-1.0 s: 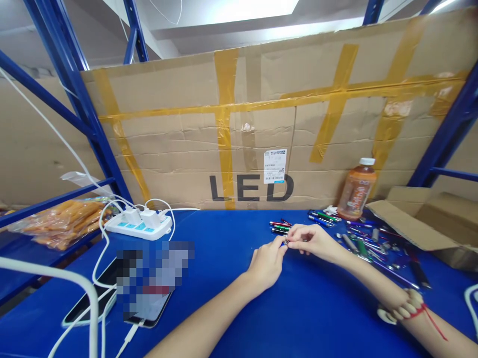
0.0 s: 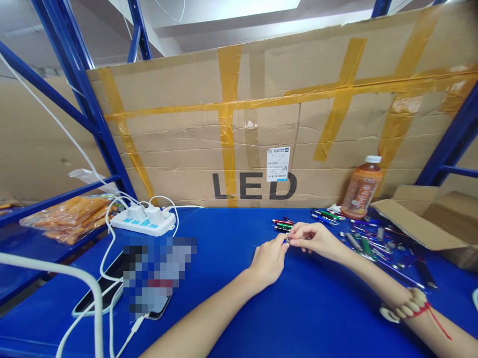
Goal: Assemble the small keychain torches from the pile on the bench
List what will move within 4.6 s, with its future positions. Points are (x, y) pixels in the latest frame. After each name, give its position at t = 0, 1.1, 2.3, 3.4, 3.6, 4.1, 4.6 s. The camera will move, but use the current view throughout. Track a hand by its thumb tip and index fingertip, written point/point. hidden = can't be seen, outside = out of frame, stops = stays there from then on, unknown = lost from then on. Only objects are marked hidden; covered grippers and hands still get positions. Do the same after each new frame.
blue keychain torch with metal clasp: (286, 241) (285, 241) (286, 241) (291, 249) (290, 251) (288, 249) (287, 244)
left hand: (286, 244)/(292, 241) (287, 244)/(292, 243) (287, 244)/(292, 242) (292, 252)/(293, 253) (291, 253)/(292, 252) (291, 251)/(291, 250) (290, 248)/(289, 246)
right hand: (289, 242)/(294, 245) (289, 242)/(294, 244) (289, 242)/(294, 244) (295, 254)/(304, 254) (293, 254)/(305, 254) (288, 250)/(301, 252) (287, 242)/(297, 249)

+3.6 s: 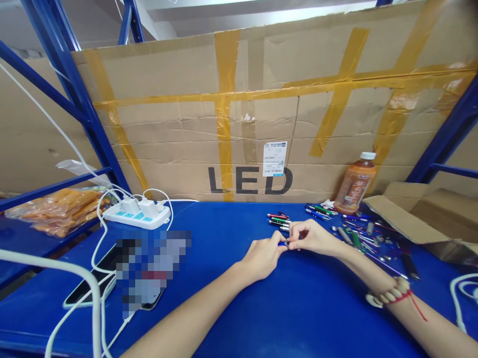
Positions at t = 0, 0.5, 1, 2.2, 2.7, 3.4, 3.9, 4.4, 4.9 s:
left hand: (284, 246)/(285, 245) (283, 244)/(284, 243) (283, 241)/(282, 240) (283, 241)/(282, 240) (282, 241)/(283, 240) stops
right hand: (286, 247)/(297, 247) (281, 243)/(293, 245) (280, 235)/(290, 242) (280, 237)/(290, 242) (280, 237)/(291, 242) (280, 237)/(290, 242) (279, 237)/(290, 242) (279, 235)/(291, 241) (282, 234)/(283, 230)

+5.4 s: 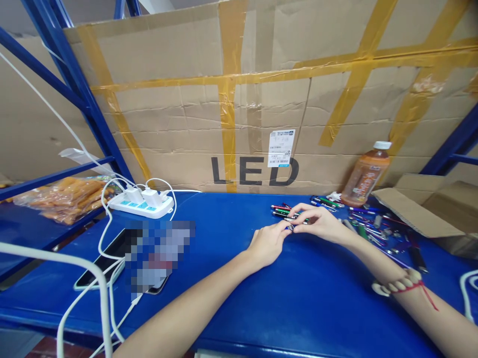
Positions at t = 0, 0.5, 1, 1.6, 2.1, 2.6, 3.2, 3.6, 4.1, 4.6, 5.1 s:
left hand: (288, 229)/(295, 230) (289, 234)/(290, 233) (287, 230)/(293, 228) (284, 231)/(289, 231) (285, 234)/(288, 233) (284, 233)/(286, 231) (283, 232)/(285, 230) (283, 231)/(285, 230) (283, 230)/(285, 229) (284, 231)/(288, 227) (284, 229)/(289, 223)

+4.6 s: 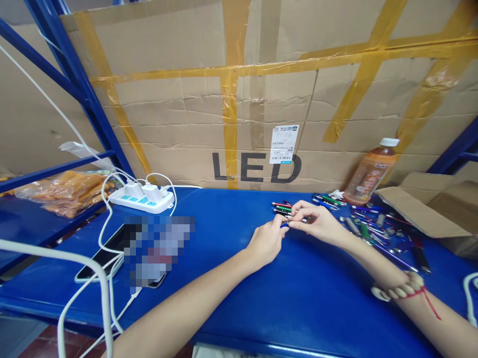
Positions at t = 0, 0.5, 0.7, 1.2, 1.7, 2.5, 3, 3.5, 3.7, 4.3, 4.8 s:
right hand: (289, 223)/(293, 228) (289, 223)/(289, 227) (289, 222)/(288, 225) (290, 220)/(285, 221) (295, 223)/(295, 223) (288, 223)/(293, 228) (286, 218)/(298, 227) (285, 217)/(295, 224) (286, 216)/(296, 224) (286, 220)/(292, 229) (293, 224)/(291, 224)

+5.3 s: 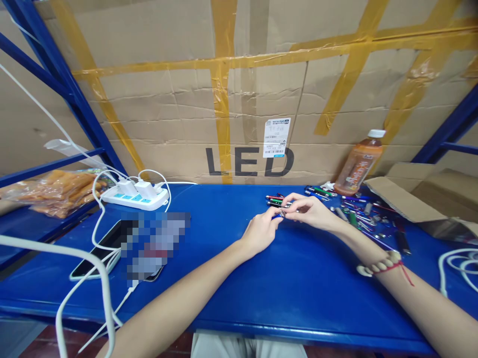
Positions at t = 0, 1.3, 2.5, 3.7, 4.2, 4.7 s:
right hand: (286, 217)/(285, 217) (282, 221)/(291, 223) (283, 215)/(289, 219) (286, 220)/(283, 219) (281, 214)/(287, 219) (277, 210)/(283, 217)

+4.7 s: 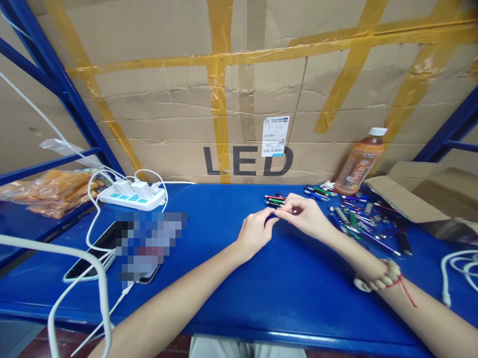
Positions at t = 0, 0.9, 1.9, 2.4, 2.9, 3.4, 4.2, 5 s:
right hand: (275, 211)/(281, 218) (280, 210)/(278, 208) (282, 220)/(287, 223) (278, 218)/(286, 222) (279, 216)/(284, 220) (281, 214)/(283, 216) (281, 210)/(273, 209) (280, 211)/(274, 212)

